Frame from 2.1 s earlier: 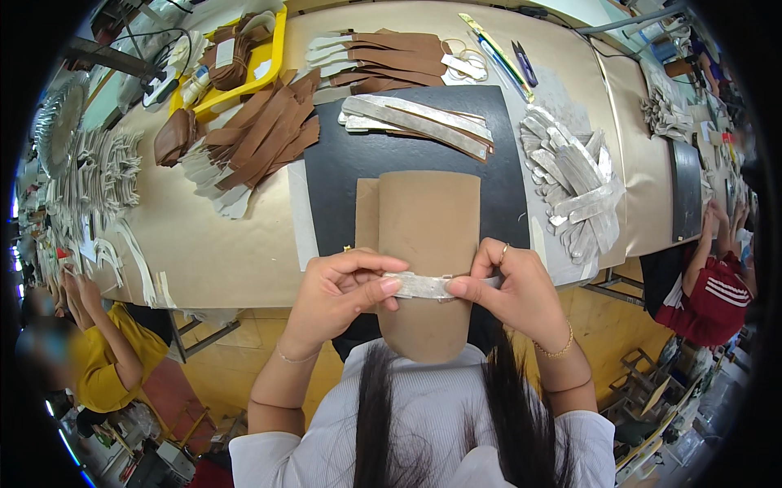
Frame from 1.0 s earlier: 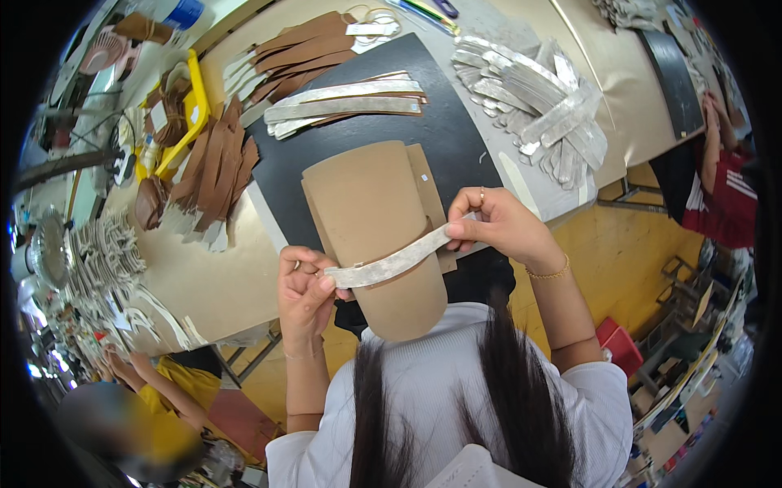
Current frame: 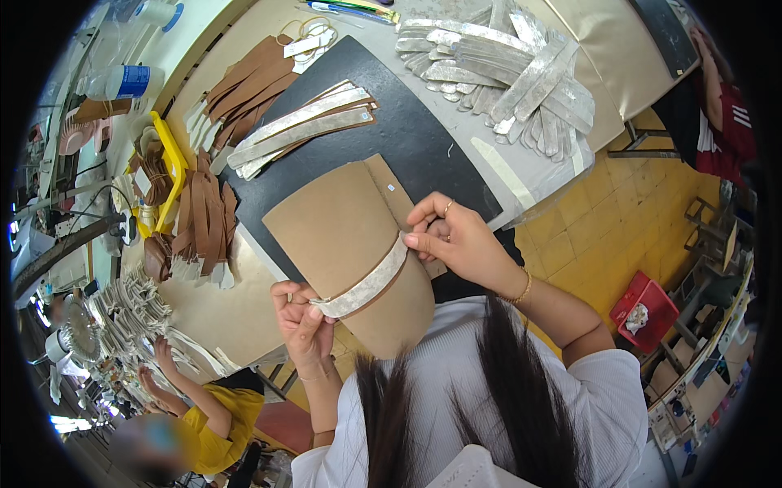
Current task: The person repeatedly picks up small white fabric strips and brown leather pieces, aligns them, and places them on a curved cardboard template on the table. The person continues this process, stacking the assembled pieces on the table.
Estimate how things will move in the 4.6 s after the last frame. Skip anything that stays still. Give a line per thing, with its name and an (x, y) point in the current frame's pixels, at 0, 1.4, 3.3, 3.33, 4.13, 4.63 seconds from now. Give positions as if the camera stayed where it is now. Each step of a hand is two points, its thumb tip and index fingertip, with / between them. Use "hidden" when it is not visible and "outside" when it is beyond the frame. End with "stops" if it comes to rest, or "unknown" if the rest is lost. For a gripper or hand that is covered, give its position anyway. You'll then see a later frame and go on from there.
white strip on brown leather strap: (370, 285) (355, 299) (297, 124) stops
white fabric strip: hidden hidden (395, 297) (385, 302) (363, 292) (363, 291)
brown leather strap: hidden hidden (383, 274) (382, 277) (361, 279) (362, 278)
left hand: (315, 308)/(291, 282) (269, 306)/(263, 282) (322, 306)/(330, 292) (319, 306)/(332, 292) (318, 297)/(337, 282) (335, 302)/(336, 281)
right hand: (410, 237)/(407, 230) (536, 96)/(511, 78) (437, 280)/(440, 267) (418, 290)/(425, 278) (370, 283)/(388, 275) (365, 286)/(387, 277)

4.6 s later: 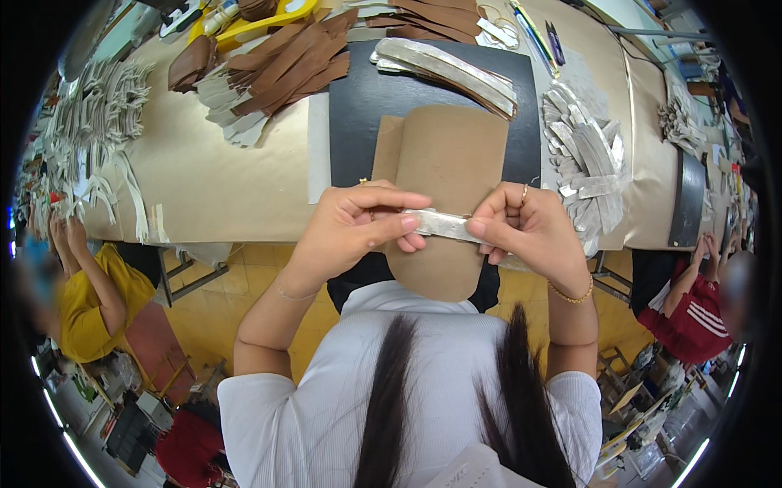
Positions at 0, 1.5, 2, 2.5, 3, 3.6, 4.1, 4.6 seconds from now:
white fabric strip: (452, 227) (430, 233) (425, 236) (423, 238) (448, 217) (454, 229) (450, 71) (449, 68)
brown leather strap: (462, 216) (437, 221) (432, 225) (431, 227) (443, 224) (461, 220) (449, 80) hidden
left hand: (412, 221)/(423, 204) (373, 211)/(365, 183) (370, 212)/(356, 180) (371, 213)/(357, 184) (382, 210)/(363, 187) (395, 200)/(397, 173) (387, 37)/(391, 31) (365, 4)/outside
right hand: (470, 222)/(480, 229) (474, 224)/(477, 229) (475, 222)/(474, 228) (484, 258)/(472, 228) (418, 320)/(416, 227) (552, 223)/(533, 194) (603, 200)/(601, 182) (652, 209)/(656, 202)

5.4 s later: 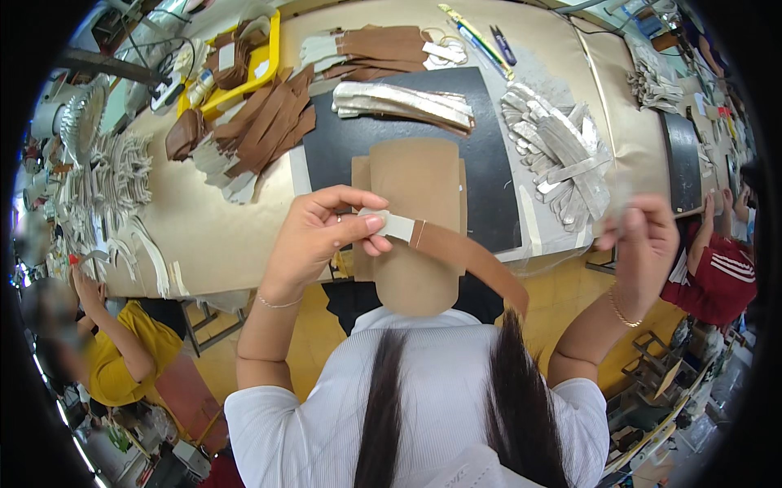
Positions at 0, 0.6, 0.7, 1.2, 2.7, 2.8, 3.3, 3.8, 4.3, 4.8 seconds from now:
white fabric strip: (611, 220) (412, 242) (411, 243) (416, 244) (410, 263) (410, 260) (399, 261) (398, 260) (441, 240) (410, 255)
brown leather strap: (462, 251) (414, 235) (412, 235) (411, 234) (415, 249) (416, 247) (405, 247) (404, 247) (444, 229) (414, 243)
left hand: (374, 220)/(381, 205) (353, 212)/(387, 224) (360, 219)/(387, 225) (378, 243)/(387, 225) (350, 251)/(336, 216) (351, 251)/(336, 214) (344, 249)/(329, 211) (347, 247)/(332, 210) (345, 248)/(330, 219) (358, 248)/(354, 224)
right hand: (620, 212)/(618, 206) (420, 240)/(431, 244) (418, 239)/(431, 243) (418, 243)/(433, 245) (459, 236)/(466, 246) (454, 235)/(461, 246) (452, 232)/(451, 240) (459, 257)/(450, 237) (388, 340)/(364, 267) (502, 252)/(478, 208)

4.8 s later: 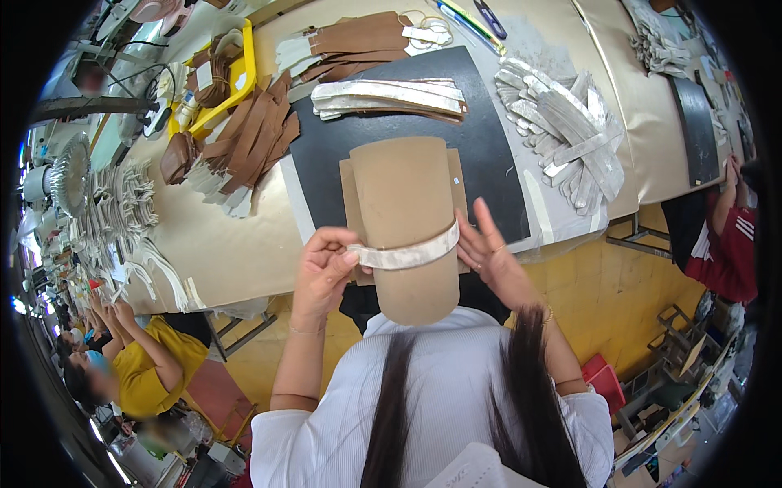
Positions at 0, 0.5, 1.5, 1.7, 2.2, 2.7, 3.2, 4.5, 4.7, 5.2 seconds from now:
white fabric strip: (412, 255) (393, 97) stops
brown leather strap: (412, 245) (395, 106) hidden hidden hidden hidden hidden hidden hidden hidden
white fabric strip: hidden hidden (659, 166) (680, 149) (644, 160) (403, 256) (402, 252) (409, 256) stops
brown leather strap: hidden hidden (348, 38) (342, 30) (458, 236) (387, 242) (407, 240) (418, 244) (416, 244) (412, 247)
left hand: (354, 256)/(348, 231) (330, 84)/(338, 75) (301, 60)/(295, 51) (292, 36)/(290, 28) (349, 229)/(358, 189) (350, 232)/(382, 233) (378, 252)/(384, 234) (362, 256)/(343, 232) (354, 258)/(336, 235) (350, 257)/(333, 232)
right hand: (505, 250)/(481, 200) (602, 187)/(592, 164) (664, 157)/(664, 151) (679, 153)/(683, 146) (637, 176)/(634, 157) (420, 257)/(435, 255) (413, 253)/(435, 256) (438, 258)/(460, 250) (445, 252)/(454, 249) (452, 241)/(462, 241)

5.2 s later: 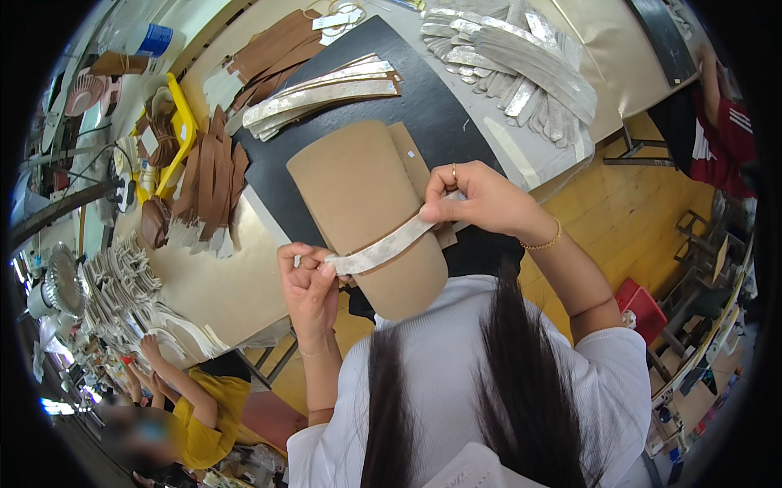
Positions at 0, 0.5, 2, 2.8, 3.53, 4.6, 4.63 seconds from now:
white fabric strip: (386, 249) (384, 249) (388, 242) (319, 80) (312, 90) (303, 98) (303, 98)
brown leather strap: (384, 238) (379, 238) (389, 253) (328, 87) (316, 98) hidden hidden
white fabric strip: hidden hidden hidden hidden hidden (507, 52) (537, 46)
left hand: (328, 266)/(305, 247) (324, 268)/(300, 249) (336, 265)/(313, 247) (239, 107)/(243, 93) (217, 114)/(217, 109) (211, 251)/(195, 253) (211, 252)/(196, 254)
right hand: (421, 220)/(434, 215) (419, 212)/(421, 205) (468, 270)/(441, 184) (555, 100)/(550, 83) (559, 76)/(562, 56) (553, 89)/(561, 84) (555, 82)/(564, 78)

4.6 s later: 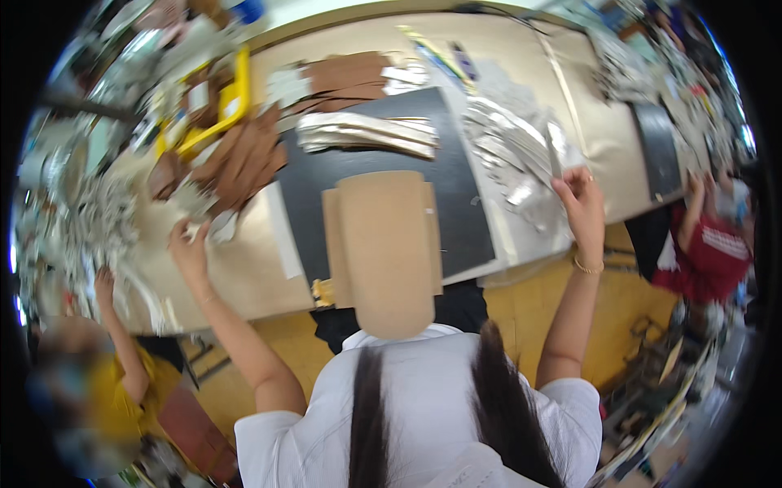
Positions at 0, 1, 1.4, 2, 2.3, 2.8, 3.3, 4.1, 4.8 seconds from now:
white fabric strip: (553, 152) (525, 203) (544, 174) (576, 159) (449, 257) (387, 274) (388, 273) (389, 275) (393, 280)
brown leather strap: hidden hidden (226, 171) (427, 323) (411, 273) (401, 263) stops
left hand: (206, 221)/(190, 217) (193, 215)/(190, 209) (189, 207)/(190, 203) (322, 308)/(327, 276) (358, 267)/(367, 259) (338, 250)/(368, 258) (363, 277)/(370, 258) (361, 274)/(362, 258) (342, 276)/(326, 250)
right hand: (557, 184)/(564, 183) (535, 209)/(541, 174) (540, 190)/(537, 166) (577, 180)/(565, 164) (479, 253)/(480, 251) (406, 271)/(419, 273) (405, 271)/(420, 273) (408, 273)/(423, 271) (430, 273)/(442, 268)

